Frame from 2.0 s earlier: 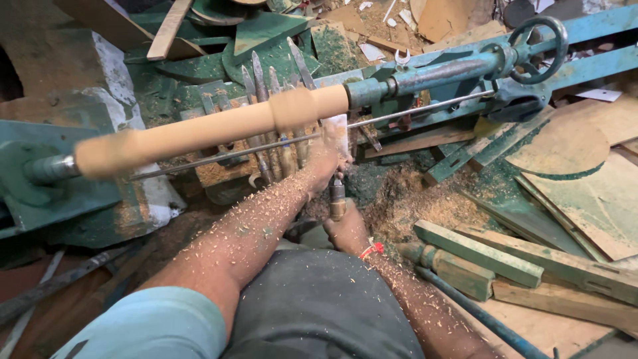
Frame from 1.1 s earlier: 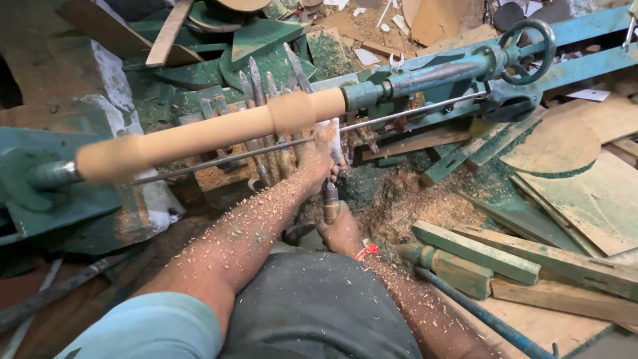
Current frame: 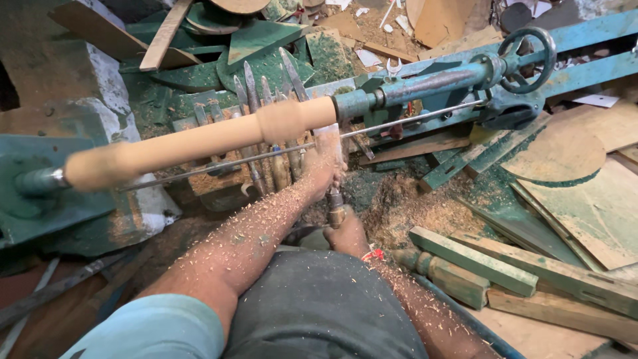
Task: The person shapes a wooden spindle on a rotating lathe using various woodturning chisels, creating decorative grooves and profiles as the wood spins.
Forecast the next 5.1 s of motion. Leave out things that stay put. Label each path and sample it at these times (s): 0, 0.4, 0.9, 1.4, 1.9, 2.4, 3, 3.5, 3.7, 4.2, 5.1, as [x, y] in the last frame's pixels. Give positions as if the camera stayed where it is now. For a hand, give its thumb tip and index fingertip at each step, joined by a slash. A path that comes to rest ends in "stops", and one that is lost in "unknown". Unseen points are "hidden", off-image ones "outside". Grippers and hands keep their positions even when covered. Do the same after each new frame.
left hand: [325, 136]/[339, 161] [329, 132]/[341, 149] [327, 132]/[342, 155] [324, 133]/[335, 157] [325, 135]/[333, 162] [322, 133]/[334, 162] [325, 134]/[337, 162] [334, 134]/[345, 155] [337, 131]/[347, 149] [336, 133]/[345, 149] [353, 138]/[357, 146]
right hand: [328, 229]/[338, 216] [329, 227]/[337, 215] [327, 228]/[335, 216] [320, 231]/[329, 218] [319, 231]/[330, 221] [316, 230]/[325, 219] [324, 230]/[333, 217] [330, 227]/[339, 214] stops

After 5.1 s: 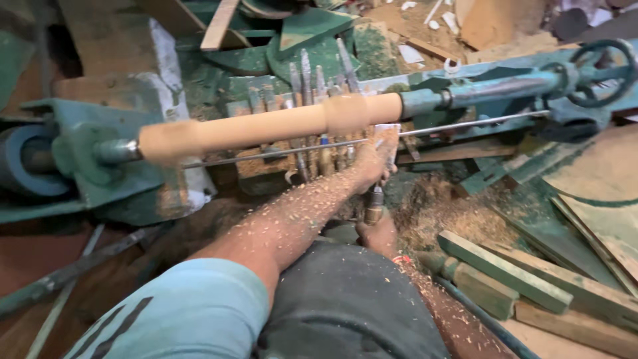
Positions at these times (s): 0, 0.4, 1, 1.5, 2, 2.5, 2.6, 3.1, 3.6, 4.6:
left hand: [394, 137]/[396, 146] [390, 145]/[390, 159] [382, 142]/[385, 158] [379, 140]/[382, 154] [382, 140]/[383, 157] [385, 137]/[384, 157] [386, 135]/[385, 154] [330, 145]/[315, 138] [291, 140]/[278, 103] [294, 140]/[286, 99]
right hand: [359, 226]/[369, 215] [359, 228]/[368, 213] [357, 229]/[367, 215] [357, 228]/[365, 214] [358, 229]/[367, 213] [361, 230]/[374, 211] stops

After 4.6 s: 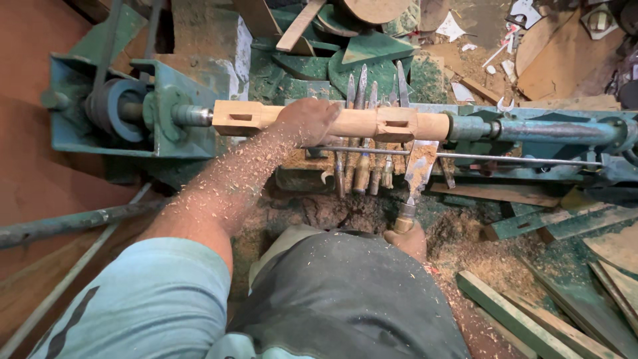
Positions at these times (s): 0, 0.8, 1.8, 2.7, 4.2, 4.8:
wide flat chisel with wooden handle: [413, 193] [412, 192] [406, 194] [401, 197] [406, 199] [407, 200]
wooden spindle with square mortised blocks: [330, 122] [331, 121] [317, 117] stops
left hand: [335, 144]/[335, 104] [339, 144]/[332, 107] [356, 213]/[362, 193] [411, 159]/[416, 175] [412, 162]/[415, 176] [420, 161]/[421, 178]

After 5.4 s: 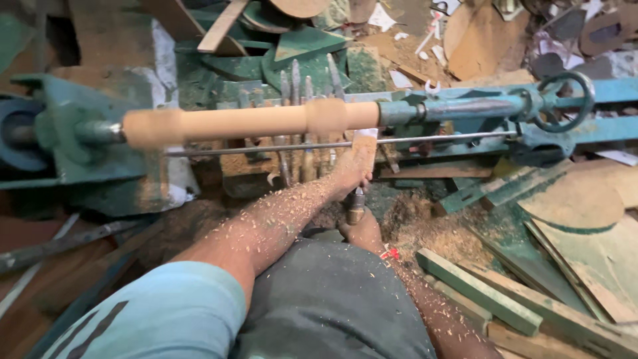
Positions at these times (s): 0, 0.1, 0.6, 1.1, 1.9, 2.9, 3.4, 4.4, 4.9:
wide flat chisel with wooden handle: [359, 188] [360, 190] [372, 190] [344, 193] [327, 175] [281, 176] [243, 178] [229, 181] [231, 181]
left hand: [366, 150]/[370, 163] [366, 149]/[370, 162] [286, 197]/[288, 187] [196, 242]/[199, 232] [203, 237]/[206, 234] [269, 141]/[284, 144] [239, 139]/[254, 144] [218, 139]/[233, 150] [225, 144]/[236, 153]
right hand: [342, 226]/[351, 215] [342, 224]/[352, 214] [373, 226]/[382, 214] [366, 219]/[372, 201] [337, 200]/[346, 182] [279, 219]/[283, 207] [225, 228]/[220, 218] [211, 227]/[218, 221] [220, 231]/[219, 224]

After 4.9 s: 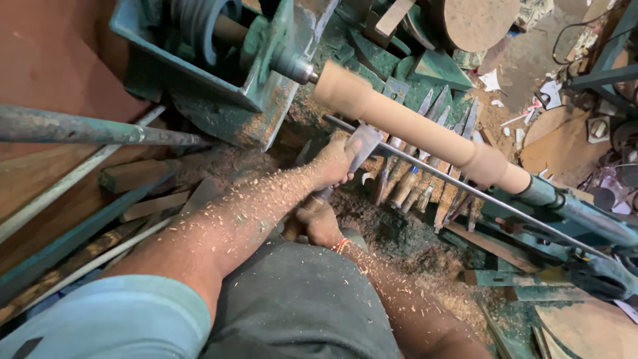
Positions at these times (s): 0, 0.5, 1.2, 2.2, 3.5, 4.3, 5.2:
right hand: [298, 211]/[296, 202] [295, 205]/[292, 197] [290, 204]/[292, 192] [293, 206]/[291, 201] [290, 204]/[297, 189] [290, 211]/[292, 201] [291, 214]/[296, 206]

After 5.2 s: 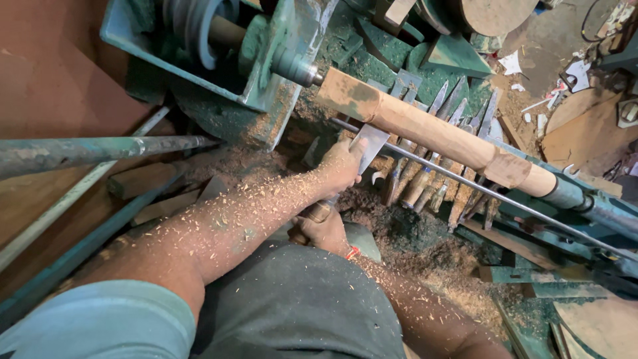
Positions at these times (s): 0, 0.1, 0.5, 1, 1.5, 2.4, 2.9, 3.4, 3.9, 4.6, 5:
wide flat chisel with wooden handle: [343, 178] [343, 177] [343, 183] [340, 173] [338, 175] [338, 169] [330, 174] [334, 177] [339, 182] [340, 170] [337, 171]
left hand: [365, 141]/[362, 156] [364, 141]/[362, 155] [371, 150]/[367, 161] [364, 137]/[364, 151] [363, 143]/[359, 154] [361, 134]/[361, 145] [356, 135]/[358, 147] [355, 141]/[359, 142] [366, 148]/[363, 163] [364, 137]/[360, 148] [361, 134]/[359, 146]
right hand: [294, 218]/[300, 209] [296, 220]/[301, 211] [297, 221]/[301, 210] [290, 204]/[293, 198] [288, 220]/[293, 204] [289, 199]/[293, 196] [286, 211]/[288, 200] [286, 222]/[290, 213] [295, 217]/[298, 207] [288, 203]/[292, 197] [292, 208]/[294, 199]

